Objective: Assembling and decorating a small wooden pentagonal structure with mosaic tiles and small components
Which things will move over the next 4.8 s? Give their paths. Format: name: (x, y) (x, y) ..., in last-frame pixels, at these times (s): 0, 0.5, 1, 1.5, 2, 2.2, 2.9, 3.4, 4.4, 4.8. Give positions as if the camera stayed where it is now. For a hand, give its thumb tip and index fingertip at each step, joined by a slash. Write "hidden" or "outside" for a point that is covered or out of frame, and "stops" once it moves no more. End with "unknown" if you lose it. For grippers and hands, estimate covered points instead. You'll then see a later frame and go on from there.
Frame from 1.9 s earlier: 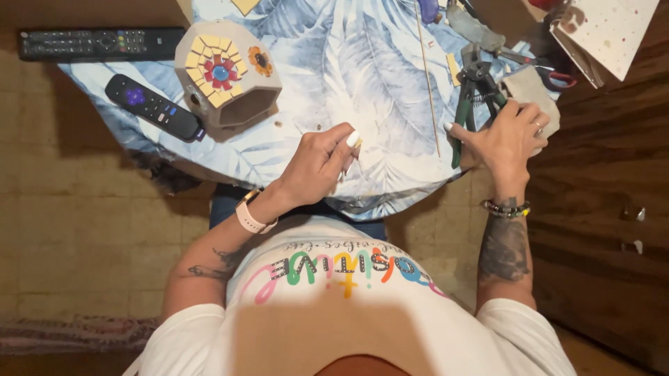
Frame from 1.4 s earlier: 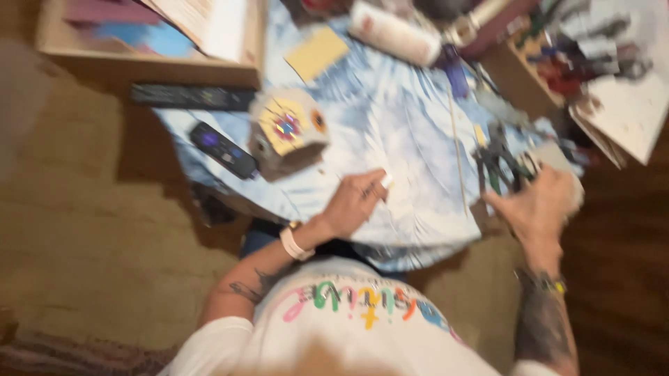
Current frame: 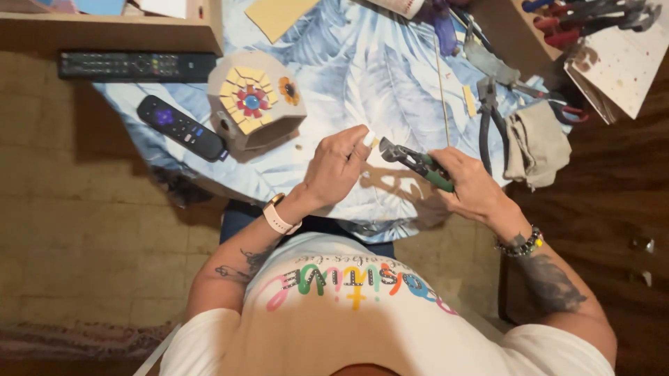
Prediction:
small yellow mosaic tile: (375, 142) (383, 145) (383, 147) (383, 149) (383, 151) (384, 152) (384, 153) (382, 157) stops
left hand: (366, 139)/(361, 157) (375, 140)/(368, 157) (374, 145)/(368, 158) (374, 147)/(369, 160) (374, 148)/(369, 159) (375, 149)/(370, 161) (374, 150)/(370, 163) stops
right hand: (431, 182)/(426, 158) (434, 184)/(429, 159) (432, 185)/(428, 166) (433, 184)/(431, 167) (433, 184)/(432, 167) (432, 185)/(434, 169) (435, 184)/(431, 172) stops

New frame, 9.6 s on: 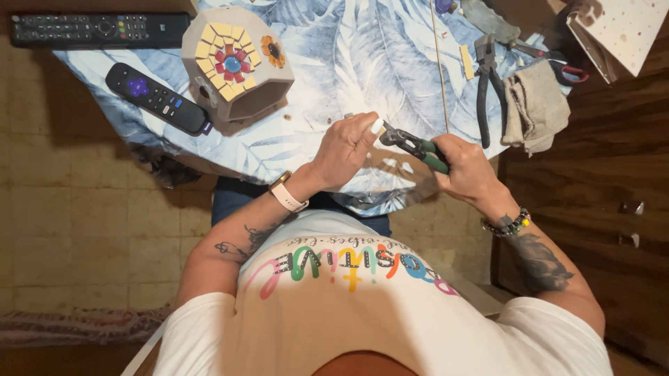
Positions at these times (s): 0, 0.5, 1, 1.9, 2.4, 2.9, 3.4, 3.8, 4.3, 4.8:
green-handled tile nippers: (416, 147) (496, 88) (519, 82) stops
small yellow mosaic tile: (382, 131) (389, 131) (341, 169) hidden hidden hidden hidden (343, 171) (346, 131) (352, 131)
white sandpaper sheet with yellow dust: hidden hidden hidden hidden outside outside outside (380, 91) (363, 78) (363, 78)
left hand: (370, 122)/(370, 140) (381, 125)/(373, 143) (333, 166)/(321, 180) (323, 166)/(313, 181) (305, 151)/(300, 163) (310, 155)/(301, 162) (320, 162)/(309, 172) (337, 168)/(324, 187) (335, 130)/(344, 151) (350, 139)/(359, 161)
right hand: (432, 161)/(430, 148) (484, 122)/(515, 99) (496, 99)/(548, 74) outside outside outside (433, 15)/(432, 7) (410, 160)/(407, 150) (394, 162)/(380, 166) (357, 140)/(351, 127)

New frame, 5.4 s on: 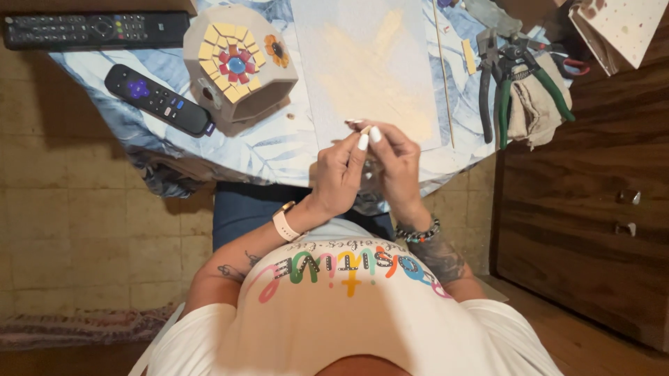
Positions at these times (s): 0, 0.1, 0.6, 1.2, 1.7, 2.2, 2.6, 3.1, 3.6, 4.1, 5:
small yellow mosaic tile: (366, 131) (377, 123) (379, 146) (375, 146) (371, 142) hidden hidden hidden hidden hidden hidden
left hand: (357, 140)/(371, 155) (368, 150)/(375, 155) (372, 154)/(381, 132) (370, 152)/(370, 140) (368, 147)/(367, 138) (356, 196)/(352, 157) (354, 201)/(349, 158) (355, 204)/(352, 159) (356, 204)/(351, 159) (355, 204)/(351, 159) (360, 203)/(357, 159)
right hand: (371, 129)/(359, 122) (383, 121)/(372, 114) (385, 143)/(403, 121) (383, 146)/(399, 124) (372, 143)/(375, 155) (349, 108)/(353, 105) (357, 127)/(363, 121) (311, 55)/(314, 53) (374, 123)/(377, 115) (388, 144)/(393, 157) (398, 145)/(404, 145)

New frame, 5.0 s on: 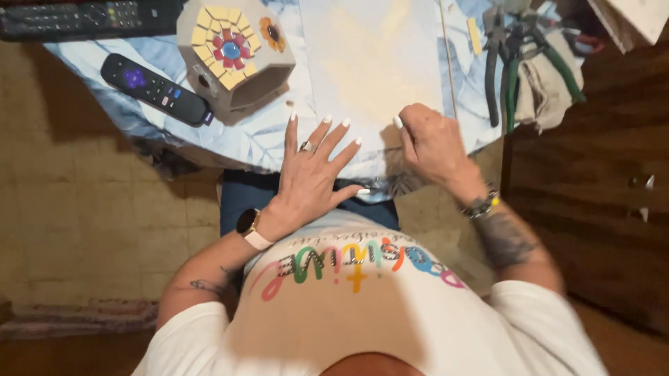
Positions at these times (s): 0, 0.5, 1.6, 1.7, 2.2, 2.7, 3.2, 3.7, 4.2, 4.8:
small yellow mosaic tile: hidden (374, 136) (370, 140) (368, 142) hidden hidden hidden (375, 133) (357, 141) (358, 141)
left hand: (362, 190)/(358, 145) (364, 157)/(374, 123) (363, 152)/(368, 134) (363, 151)/(367, 133) (357, 183)/(352, 149) (354, 189)/(351, 147) (355, 191)/(355, 146) (358, 163)/(357, 122) (347, 159)/(360, 126) (350, 157)/(359, 128)
right hand: (400, 129)/(407, 129) (378, 133)/(373, 148) (377, 137)/(368, 153) (374, 137)/(368, 156) (345, 94)/(357, 98) (368, 125)/(383, 134) unknown

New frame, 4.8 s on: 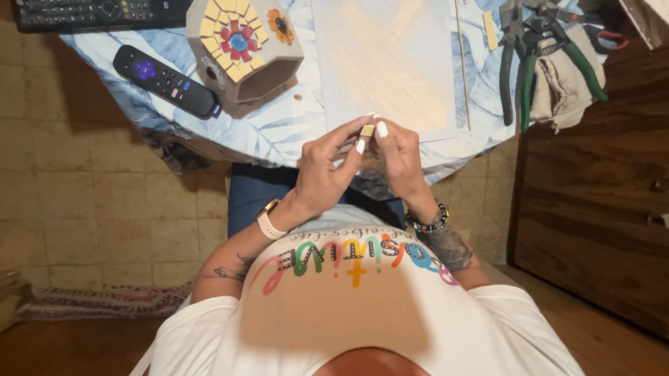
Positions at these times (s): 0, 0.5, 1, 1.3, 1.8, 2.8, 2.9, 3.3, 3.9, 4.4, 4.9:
small yellow mosaic tile: (367, 131) (355, 141) (353, 137) (354, 137) (355, 139) (354, 138) (352, 134) (313, 71) (277, 46) (268, 53) (264, 48)
left hand: (358, 147)/(369, 117) (361, 145)/(362, 125) (356, 143)/(356, 126) (357, 142)/(361, 123) (358, 146)/(360, 120) (354, 146)/(358, 125) (350, 142)/(353, 119) (307, 133)/(309, 120) (301, 120)/(304, 108) stops
right hand: (378, 129)/(364, 148) (363, 138)/(354, 151) (375, 127)/(361, 144) (375, 126)/(362, 144) (367, 134)/(356, 141) (363, 133)/(358, 146) (361, 129)/(357, 140) (320, 68)/(314, 66) (286, 50)/(278, 36) (280, 51)/(269, 40) (269, 54)/(275, 28)

